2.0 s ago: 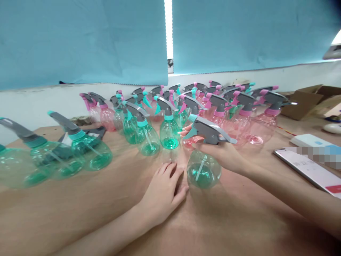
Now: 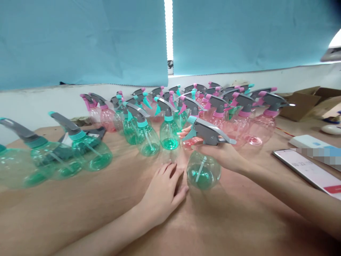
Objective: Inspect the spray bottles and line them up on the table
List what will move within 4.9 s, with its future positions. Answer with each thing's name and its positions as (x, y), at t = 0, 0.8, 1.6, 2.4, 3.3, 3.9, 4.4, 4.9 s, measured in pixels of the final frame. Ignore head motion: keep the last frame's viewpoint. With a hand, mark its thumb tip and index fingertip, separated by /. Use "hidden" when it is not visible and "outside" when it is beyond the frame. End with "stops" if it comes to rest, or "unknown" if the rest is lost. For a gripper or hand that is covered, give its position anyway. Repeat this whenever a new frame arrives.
right hand: (193, 146)/(179, 133) (194, 147)/(179, 126) (196, 149)/(182, 134) (195, 146)/(181, 129) (194, 145)/(180, 125) (195, 146)/(190, 139) (195, 147)/(185, 137) (196, 147)/(182, 129)

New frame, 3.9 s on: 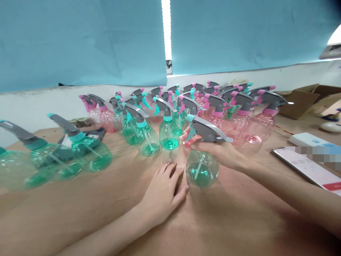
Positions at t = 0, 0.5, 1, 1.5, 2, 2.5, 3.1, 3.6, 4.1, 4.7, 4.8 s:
green spray bottle: (203, 158) (204, 159) (203, 158) (203, 158) (204, 158) (207, 157) (193, 162) (119, 180) (114, 149) (115, 143) (115, 143)
green spray bottle: (145, 133) (145, 133) (145, 133) (145, 133) (145, 133) (145, 133) (145, 133) (145, 133) (145, 133) (144, 144) (144, 151)
left hand: (186, 186)/(185, 171) (186, 187)/(185, 171) (186, 186)/(185, 171) (186, 186)/(186, 171) (186, 185)/(186, 171) (184, 185)/(185, 169) (186, 188)/(182, 161) (133, 191)/(119, 166) (119, 155)/(106, 143) (113, 158)/(100, 142) (112, 176)/(108, 158)
right hand: (194, 146)/(189, 139) (194, 147)/(184, 137) (195, 146)/(181, 129) (195, 146)/(181, 128) (195, 145)/(183, 131) (200, 146)/(198, 141) (183, 150)/(174, 134) (86, 184)/(90, 154) (127, 121)/(130, 108) (129, 128)/(135, 119) (126, 136)/(133, 128)

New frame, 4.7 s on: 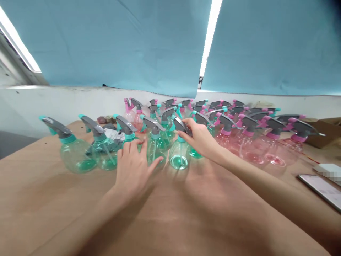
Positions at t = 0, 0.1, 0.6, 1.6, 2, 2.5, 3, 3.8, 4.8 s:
green spray bottle: (180, 146) (182, 153) (205, 182) (239, 173) stops
left hand: (161, 155)/(151, 140) (165, 171)/(158, 155) (218, 216)/(207, 182) (219, 194)/(214, 173) (217, 190)/(215, 173) stops
right hand: (177, 132)/(180, 125) (180, 139)/(182, 132) (213, 182)/(210, 161) (245, 161)/(238, 153) (244, 160)/(241, 153) (235, 158)/(231, 152) (233, 158)/(227, 146) (239, 161)/(231, 148) (238, 158)/(229, 144)

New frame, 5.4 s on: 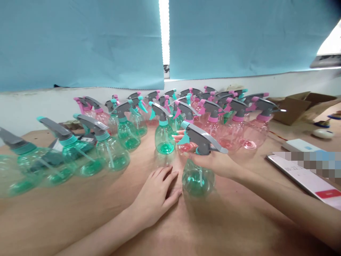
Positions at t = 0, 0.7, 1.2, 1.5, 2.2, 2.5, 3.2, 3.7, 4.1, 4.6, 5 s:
right hand: (189, 155)/(176, 137) (188, 156)/(176, 137) (194, 159)/(180, 146) (195, 160)/(183, 151) (191, 159)/(177, 136) (192, 159)/(177, 139) (193, 158)/(177, 139) (196, 160)/(180, 145) (195, 160)/(182, 148) (192, 158)/(176, 134) (193, 158)/(178, 135)

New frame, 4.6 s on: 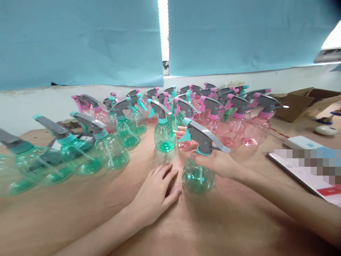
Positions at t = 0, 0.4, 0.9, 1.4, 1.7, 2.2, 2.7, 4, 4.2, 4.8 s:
green spray bottle: (199, 164) (199, 164) (200, 164) (200, 164) (200, 165) (202, 165) (201, 164) (146, 158) (134, 148) (136, 141)
left hand: (179, 189)/(180, 173) (179, 189)/(179, 172) (179, 189)/(179, 173) (179, 188)/(179, 173) (179, 189)/(179, 172) (179, 189)/(179, 171) (179, 188)/(179, 171) (137, 213)/(142, 194) stops
right hand: (191, 156)/(176, 132) (192, 156)/(177, 133) (192, 157)/(176, 134) (191, 155)/(177, 138) (191, 155)/(176, 144) (196, 157)/(181, 146) (193, 154)/(177, 138) (139, 167)/(150, 145) (124, 155)/(137, 135) (127, 146)/(140, 129)

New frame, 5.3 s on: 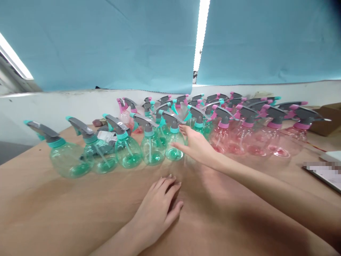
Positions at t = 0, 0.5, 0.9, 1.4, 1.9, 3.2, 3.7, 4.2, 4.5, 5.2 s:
green spray bottle: (199, 127) (199, 127) (197, 133) (227, 189) (278, 200) (263, 163) (261, 161) (258, 162) (259, 161) (263, 160)
left hand: (179, 202)/(182, 186) (179, 199)/(183, 185) (181, 197)/(187, 186) (233, 220)/(214, 171) (282, 240)/(255, 179) (213, 190)/(214, 168) (214, 190)/(213, 168) (213, 187)/(212, 169) stops
right hand: (172, 143)/(179, 128) (201, 138)/(206, 126) (193, 137)/(201, 126) (224, 207)/(227, 173) (253, 188)/(245, 162) (249, 156)/(238, 144) (243, 156)/(237, 147) (242, 157)/(235, 150) (243, 157)/(237, 151) (245, 157)/(234, 143)

